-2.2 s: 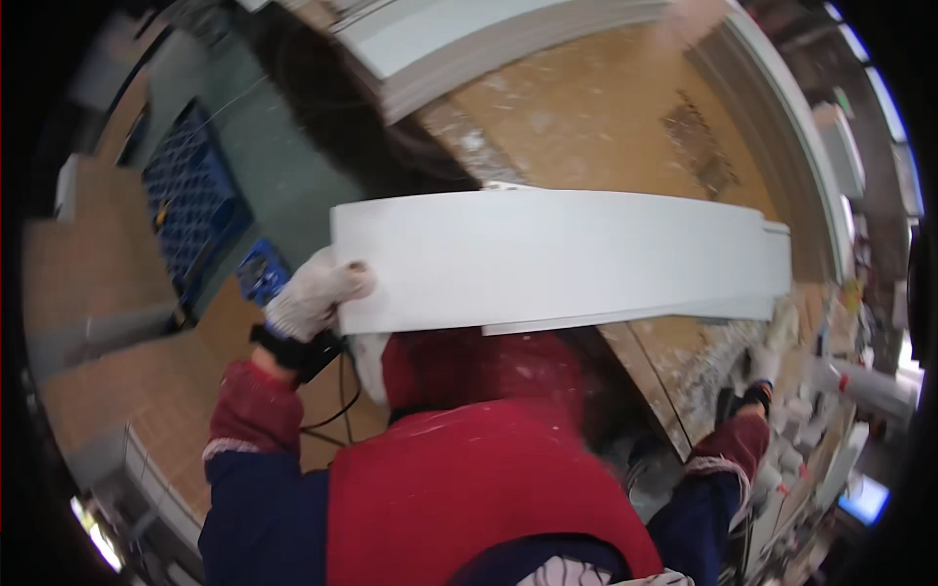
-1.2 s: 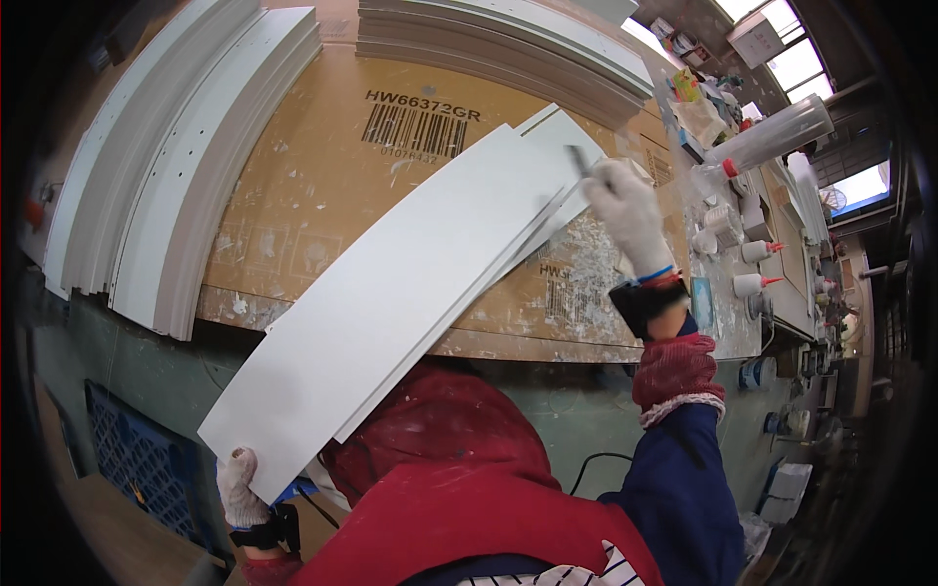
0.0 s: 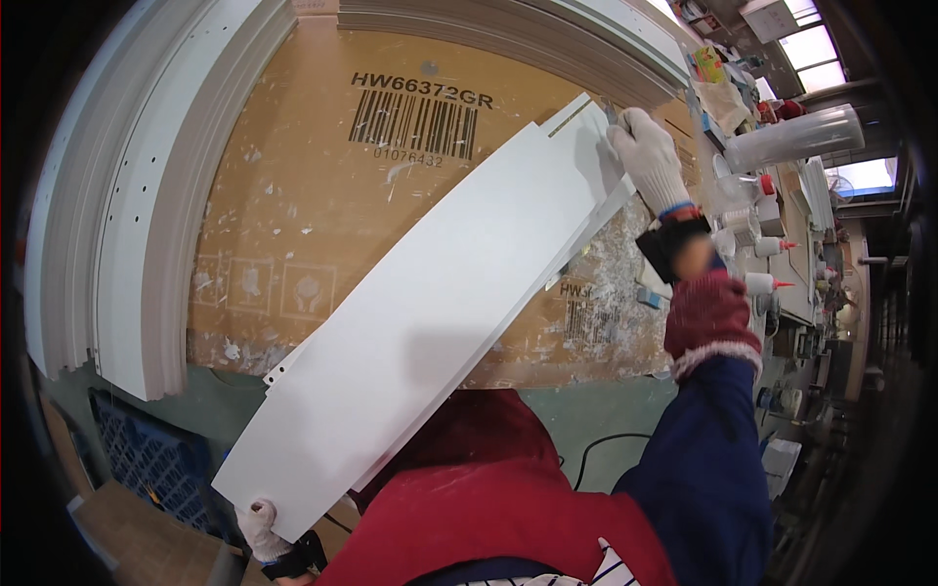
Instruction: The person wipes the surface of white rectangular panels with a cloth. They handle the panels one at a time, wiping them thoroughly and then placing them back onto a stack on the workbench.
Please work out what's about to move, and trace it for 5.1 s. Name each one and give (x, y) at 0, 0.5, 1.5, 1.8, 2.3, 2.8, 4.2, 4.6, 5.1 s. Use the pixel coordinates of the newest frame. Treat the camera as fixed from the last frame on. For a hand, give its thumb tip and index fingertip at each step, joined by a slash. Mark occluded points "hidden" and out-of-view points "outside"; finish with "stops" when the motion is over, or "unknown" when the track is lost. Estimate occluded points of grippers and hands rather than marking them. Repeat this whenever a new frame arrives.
white curved panel with groove and holes: (437, 293) (433, 287) (382, 364) (389, 387) (386, 365) (384, 395) (380, 371) (373, 382) (373, 377)
thin metal scraper blade: (611, 116) (623, 151) (240, 464) (280, 352) (266, 429) hidden (326, 412) (322, 432) (329, 428)
left hand: (258, 493)/(256, 484) (264, 490)/(260, 481) (342, 458)/(302, 427) (366, 503)/(346, 447) (365, 483)/(354, 449) (333, 485)/(330, 455) (214, 472)/(273, 422) (227, 461)/(280, 427) (268, 454)/(284, 430)
right hand: (607, 133)/(611, 132) (618, 167)/(624, 162) (267, 488)/(258, 481) (304, 381)/(302, 364) (294, 465)/(289, 458) (273, 397)/(280, 381) (352, 450)/(346, 443) (352, 477)/(345, 475) (361, 472)/(352, 474)

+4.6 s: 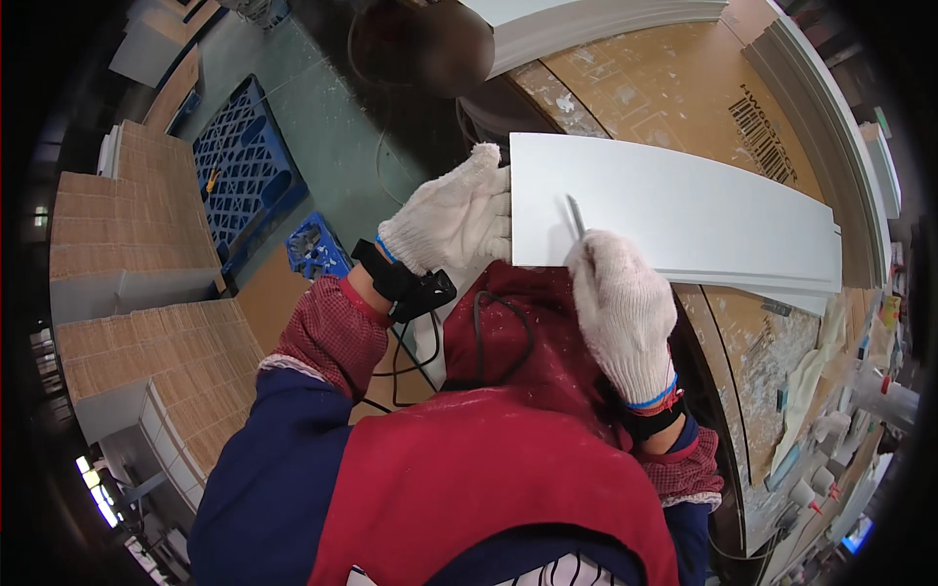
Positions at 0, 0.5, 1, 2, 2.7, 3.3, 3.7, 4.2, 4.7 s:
thin metal scraper blade: (576, 217) (579, 223) (549, 236) (748, 309) (739, 426) hidden hidden hidden hidden
small blue sanding block: hidden hidden hidden hidden hidden (781, 381) (616, 312) (579, 295) (565, 298)
left hand: (474, 137)/(546, 177) (510, 179)/(536, 186) (522, 181)/(550, 186) (506, 176)/(543, 181) (519, 189)/(525, 189) (531, 196)/(533, 205) (562, 206)/(573, 218) (571, 205)/(578, 214) (570, 222)/(581, 206)
right hand: (583, 263)/(584, 252) (587, 270)/(585, 260) (551, 283)/(553, 273) (743, 332)/(738, 326) (784, 396)/(797, 395) (773, 392)/(783, 375) (629, 337)/(636, 295) (581, 320)/(581, 276) (564, 322)/(567, 280)

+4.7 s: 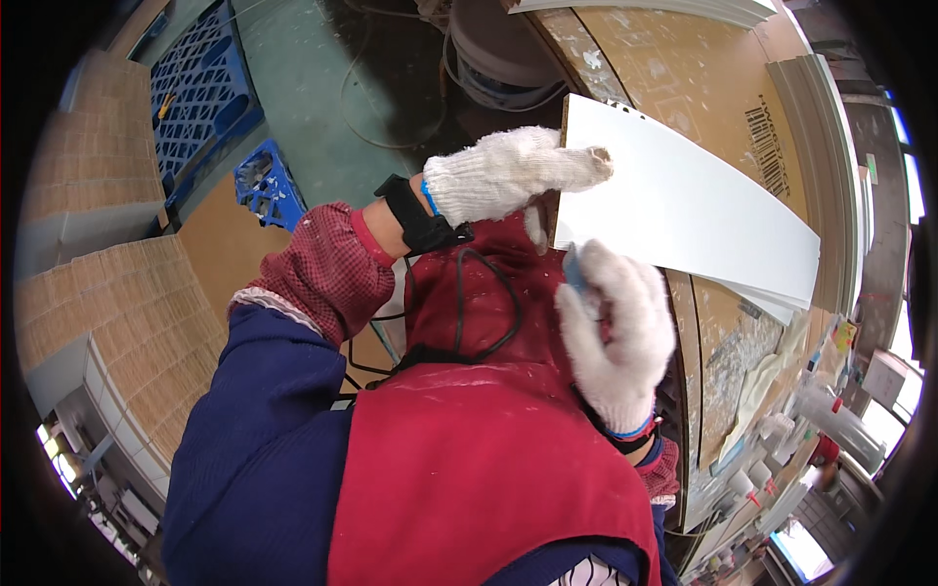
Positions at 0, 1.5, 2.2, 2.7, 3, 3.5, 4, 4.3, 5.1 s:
white curved panel with groove and holes: (706, 208) (704, 205) (709, 210) (698, 204) (683, 201) (674, 191) (671, 199) (660, 209) (661, 207)
small blue sanding block: (576, 271) (528, 281) (544, 290) (691, 123) (644, 113) (580, 69) (584, 67) (558, 84) (592, 63)
left hand: (591, 188)/(597, 171) (577, 187)/(608, 171) (596, 188)/(603, 177) (609, 206)/(599, 192) (616, 206)/(600, 198) (622, 205)/(597, 200) (609, 214)/(594, 205) (609, 216)/(592, 211) (589, 222)/(581, 208)
right hand: (568, 297)/(585, 253) (533, 303)/(540, 258) (547, 315)/(551, 271) (703, 140)/(697, 92) (649, 125)/(641, 90) (594, 78)/(572, 39) (607, 75)/(581, 39) (570, 91)/(549, 54) (604, 77)/(584, 36)

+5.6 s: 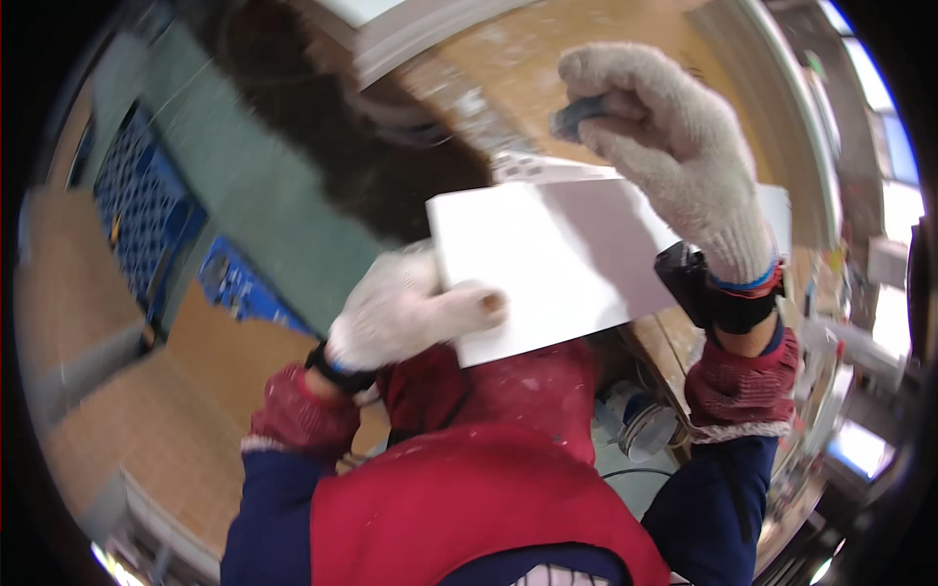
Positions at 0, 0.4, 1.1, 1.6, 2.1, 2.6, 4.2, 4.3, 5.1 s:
white curved panel with groove and holes: (616, 252) (664, 230) (674, 221) (713, 219) (708, 224) (708, 225) (700, 138) (692, 125) (723, 88)
small blue sanding block: (580, 116) (741, 298) (781, 287) (785, 274) (778, 185) (778, 191) (729, 274) (716, 272) (719, 273)
left hand: (489, 304)/(480, 296) (434, 290)/(439, 272) (326, 220)/(334, 209) (372, 241)/(377, 175) (371, 236)/(406, 192) (374, 249)/(389, 184) (305, 171)/(303, 111) (310, 162)/(314, 91) (315, 67)/(379, 58)
right hand: (584, 129)/(565, 76) (746, 303)/(757, 279) (785, 288)/(790, 277) (791, 271)/(793, 261) (783, 181)/(785, 168) (782, 188)/(785, 174) (754, 293)/(757, 273) (739, 292)/(741, 270) (731, 280)/(730, 256)

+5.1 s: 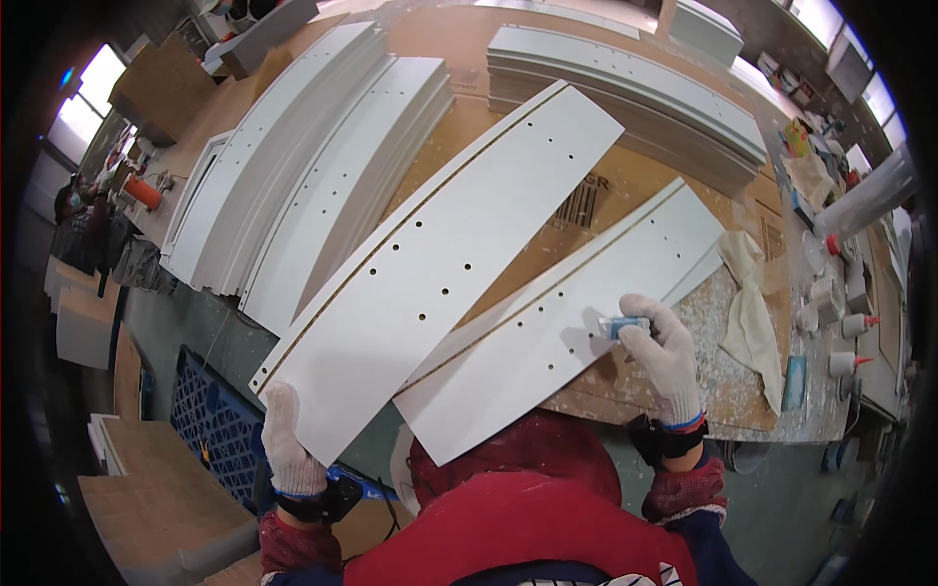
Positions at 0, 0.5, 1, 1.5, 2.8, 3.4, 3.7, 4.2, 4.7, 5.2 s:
white curved panel with groove and holes: (447, 252) (316, 231) (314, 216) (311, 210) (337, 190) stops
white curved panel with groove and holes: (564, 319) (564, 319) (564, 319) (564, 319) (579, 316) (556, 327) (576, 322) (557, 338) (564, 337) (569, 323)
small blue sanding block: (626, 327) (622, 317) (613, 309) (621, 316) (711, 342) stops
cream wiping cloth: (749, 315) (749, 315) (749, 315) (749, 315) (742, 286) (660, 270) (519, 346) (691, 233) (586, 312) (400, 382)
left hand: (272, 388)/(299, 358) (260, 352)/(273, 328) (257, 312)/(273, 300) (238, 286)/(259, 332) (413, 422)/(413, 427) (424, 415)/(418, 417) (431, 416)/(420, 419) (434, 420)/(421, 417) (447, 415)/(435, 413) (450, 435)/(428, 409)
right hand: (625, 333)/(625, 307) (640, 313)/(633, 292) (634, 302)/(627, 282) (642, 307)/(634, 290) (749, 296)/(764, 283) (674, 280)/(677, 257) (482, 401)/(469, 364) (688, 184)/(686, 181) (569, 264)/(584, 248) (408, 401)/(412, 383)

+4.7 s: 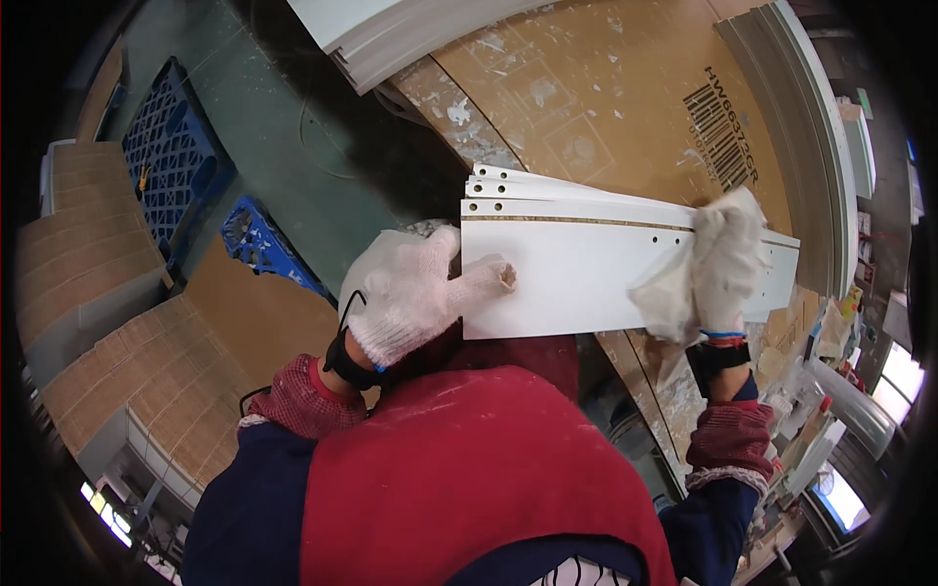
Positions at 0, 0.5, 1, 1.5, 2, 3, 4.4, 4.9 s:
white curved panel with groove and holes: (645, 268) (654, 264) (637, 265) (643, 259) (645, 253) (699, 253) (643, 259) (646, 258)
white curved panel with groove and holes: hidden hidden hidden hidden hidden (670, 269) (670, 269) (576, 174)
cream wiping cloth: (689, 271) (498, 220) (725, 304) (442, 319) (722, 410) (720, 400) (758, 313) (753, 328)
left hand: (512, 278)/(472, 253) (482, 294)/(468, 244) (473, 259)/(472, 261) (421, 237)/(441, 237) (335, 204)/(351, 192) (351, 279)/(375, 245) (367, 233)/(386, 227) (362, 232)/(376, 223)
right hand: (704, 216)/(722, 216) (470, 229)/(492, 209) (761, 246)/(769, 241) (452, 395)/(463, 377) (753, 430)/(747, 428) (759, 415)/(754, 412) (751, 281)/(757, 283) (771, 272)/(771, 277)

